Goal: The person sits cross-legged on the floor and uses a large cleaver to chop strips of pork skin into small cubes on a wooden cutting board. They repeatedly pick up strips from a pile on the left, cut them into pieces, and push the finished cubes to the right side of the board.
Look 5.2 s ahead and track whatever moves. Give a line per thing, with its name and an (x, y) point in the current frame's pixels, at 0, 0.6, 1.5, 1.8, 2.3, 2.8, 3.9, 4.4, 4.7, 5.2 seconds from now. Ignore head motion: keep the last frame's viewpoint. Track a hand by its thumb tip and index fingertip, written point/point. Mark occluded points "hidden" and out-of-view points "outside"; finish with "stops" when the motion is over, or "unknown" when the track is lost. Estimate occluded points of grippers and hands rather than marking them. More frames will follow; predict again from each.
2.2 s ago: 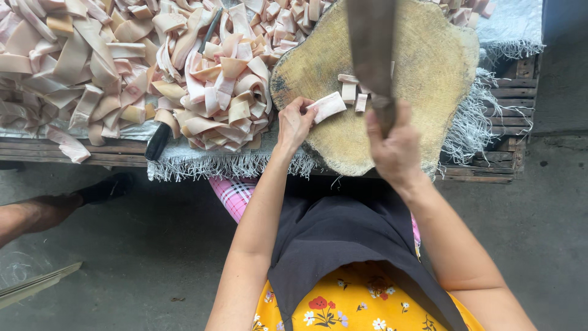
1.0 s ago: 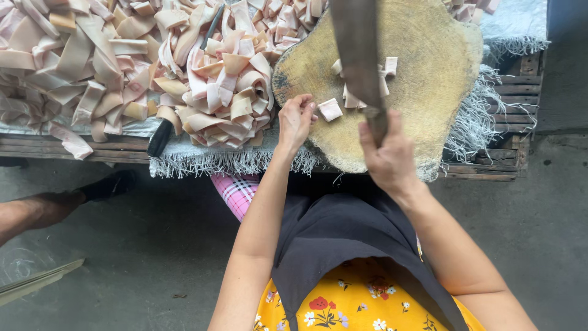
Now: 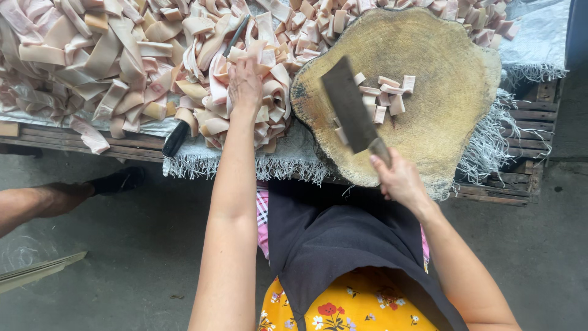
large cleaver with wooden handle: (354, 112) (361, 107) (346, 100) (398, 72) (371, 82) (356, 99) (329, 130) (394, 103) stops
pale pork skin strip with tan rind: hidden (327, 70) (334, 123) (340, 120) (342, 123) (340, 124) hidden hidden hidden hidden
broad pink pork skin strip: hidden hidden hidden hidden hidden hidden (246, 80) (250, 67) (239, 42) hidden
small heap of pork skin cubes: (383, 97) (396, 98) (391, 96) (391, 96) (391, 96) (391, 96) (391, 96) (402, 87) stops
left hand: (260, 78)/(253, 62) (321, 67)/(319, 65) (316, 123)/(312, 117) (323, 122)/(321, 119) (330, 120)/(328, 117) (332, 121)/(329, 117) (230, 93)/(226, 86) (253, 80)/(244, 77) (232, 42)/(233, 40) (261, 87)/(254, 58)
right hand: (374, 160)/(380, 156) (378, 155)/(388, 150) (365, 146)/(378, 140) (397, 130)/(405, 132) (383, 142)/(393, 136) (371, 149)/(381, 147) (354, 174)/(365, 167) (398, 152)/(411, 156) stops

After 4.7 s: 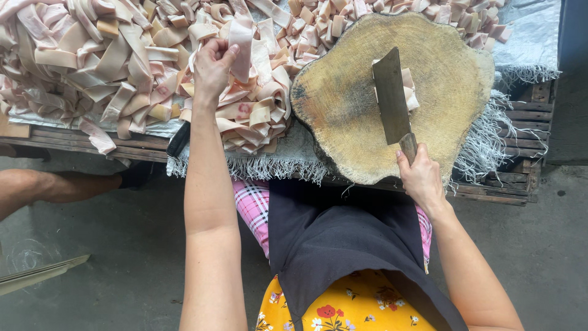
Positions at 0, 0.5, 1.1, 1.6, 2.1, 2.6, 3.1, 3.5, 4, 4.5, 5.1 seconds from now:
large cleaver with wooden handle: (393, 104) (393, 104) (395, 100) (393, 96) (368, 101) (360, 105) (347, 108) (377, 80) (367, 83) (350, 128) (395, 108)
narrow pale pork skin strip: hidden hidden (243, 61) (346, 125) (342, 131) (345, 132) (345, 129) (340, 132) (337, 133) hidden hidden
left hand: (235, 48)/(236, 47) (262, 91)/(256, 63) (256, 71)/(251, 66) (324, 130)/(320, 126) (321, 136)/(317, 134) (330, 134)/(327, 131) (331, 135)/(330, 131) (325, 130)/(326, 125) (330, 138)/(328, 128) (240, 92)/(226, 78) (240, 92)/(235, 80)
right hand: (397, 151)/(410, 155) (397, 153)/(412, 154) (398, 151)/(411, 154) (399, 149)/(410, 148) (384, 145)/(395, 143) (374, 153)/(388, 148) (366, 154)/(380, 151) (383, 149)/(394, 143) (373, 145)/(383, 137) (373, 173)/(383, 169) (399, 158)/(412, 162)

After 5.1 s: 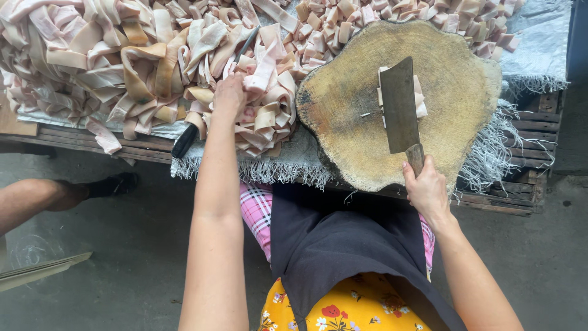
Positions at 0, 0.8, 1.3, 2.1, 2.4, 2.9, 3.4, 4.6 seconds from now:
large cleaver with wooden handle: (401, 112) (406, 111) (405, 111) (403, 108) (404, 109) (401, 109) (379, 83) (368, 84)
long curved pink pork skin strip: hidden (265, 56) (266, 37) stops
long pink pork skin strip: hidden hidden (239, 68) (347, 129) (345, 131) (339, 130) (341, 130) (337, 133)
left hand: (247, 94)/(242, 82) (235, 74)/(234, 78) (255, 91)/(238, 78) (315, 121)/(321, 135) (301, 131)/(316, 148) (301, 138)/(306, 147) (303, 140)/(300, 137) (316, 138)/(313, 135)
right hand: (404, 162)/(417, 166) (407, 162)/(419, 167) (406, 161)/(419, 165) (407, 159)/(420, 160) (409, 159)/(422, 157) (406, 159)/(419, 155) (389, 146)/(404, 136) (378, 145)/(391, 139)

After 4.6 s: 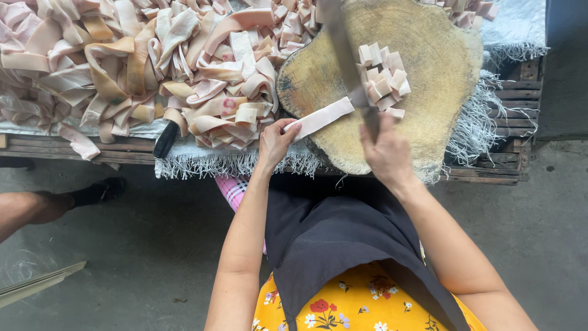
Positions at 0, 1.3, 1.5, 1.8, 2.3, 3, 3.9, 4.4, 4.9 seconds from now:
large cleaver with wooden handle: (346, 64) (335, 91) (366, 88) (413, 51) (371, 63) (384, 56) (329, 95) (333, 110) (391, 89)
long pink pork skin strip: (319, 119) (318, 115) (315, 116) (330, 111) (331, 112) (329, 114) (326, 117) hidden hidden
small heap of pork skin cubes: (384, 77) (384, 77) (388, 76) (383, 82) (383, 82) (383, 82) (383, 82) (383, 82) (414, 69)
left hand: (298, 125)/(296, 123) (306, 118)/(300, 113) (303, 118)/(299, 111) (317, 115)/(313, 110) (320, 114)/(316, 109) (320, 113)/(316, 109) (321, 110)/(317, 106) (257, 98)/(250, 78) (252, 79)/(246, 69)
right hand: (360, 128)/(374, 121) (357, 138)/(371, 128) (380, 136)/(390, 129) (400, 116)/(410, 114) (384, 128)/(395, 122) (380, 127)/(389, 120) (351, 143)/(364, 139) (363, 163)/(373, 157) (406, 143)/(421, 130)

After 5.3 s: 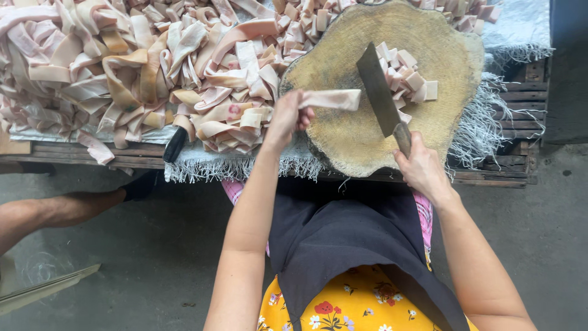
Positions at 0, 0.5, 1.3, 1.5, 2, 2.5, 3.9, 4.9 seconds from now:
large cleaver with wooden handle: (380, 97) (380, 61) (347, 96) (359, 76) (339, 95) (326, 105) (376, 99) (368, 61)
cream pork skin strip: (330, 99) (327, 114) (328, 120) (329, 119) (327, 120) (326, 122) hidden hidden
wide whitish pork skin strip: (248, 61) (248, 61) (248, 61) (248, 61) (248, 61) (248, 61) (296, 79) (320, 114)
left hand: (298, 90)/(312, 96) (310, 124)/(301, 120) (314, 123)/(311, 121) (316, 122)/(312, 122) (319, 121)/(316, 118) (318, 118)/(316, 117) (296, 101)/(304, 86) (297, 124)/(289, 119)
right hand: (397, 149)/(410, 136) (379, 127)/(392, 118) (365, 141)/(378, 134) (376, 135)/(386, 131) (360, 142)/(373, 136) (348, 151)/(361, 143) (391, 148)/(406, 143) (380, 131)/(393, 121)

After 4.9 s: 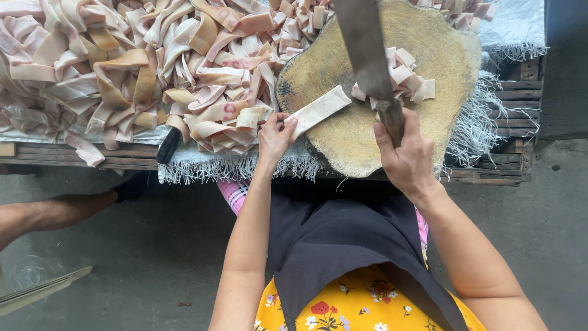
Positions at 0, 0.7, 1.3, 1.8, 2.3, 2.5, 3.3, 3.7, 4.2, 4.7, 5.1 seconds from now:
large cleaver with wooden handle: (367, 57) (376, 57) (381, 60) (365, 70) (344, 101) (370, 64) (361, 115) (365, 70) (321, 96) (345, 69) (360, 96)
wide whitish pork skin strip: (318, 110) (322, 113) (321, 115) (320, 118) (321, 120) (328, 118) (321, 114) (326, 117) (319, 114) (319, 114) (325, 120)
left hand: (294, 120)/(286, 115) (302, 118)/(296, 115) (308, 117)/(302, 115) (310, 117)/(306, 112) (313, 117)/(310, 113) (316, 117)/(314, 110) (308, 113)/(308, 102) (314, 115)/(308, 96) (319, 114)/(313, 106) (296, 122)/(287, 102) (325, 113)/(322, 99)
right hand: (378, 127)/(391, 117) (378, 122)/(391, 117) (383, 125)/(395, 121) (380, 133)/(393, 122) (366, 148)/(378, 142) (375, 138)/(386, 132) (382, 163)/(393, 158) (376, 142)/(388, 134) (345, 143)/(359, 138) (364, 134)/(374, 129) (373, 155)/(380, 153)

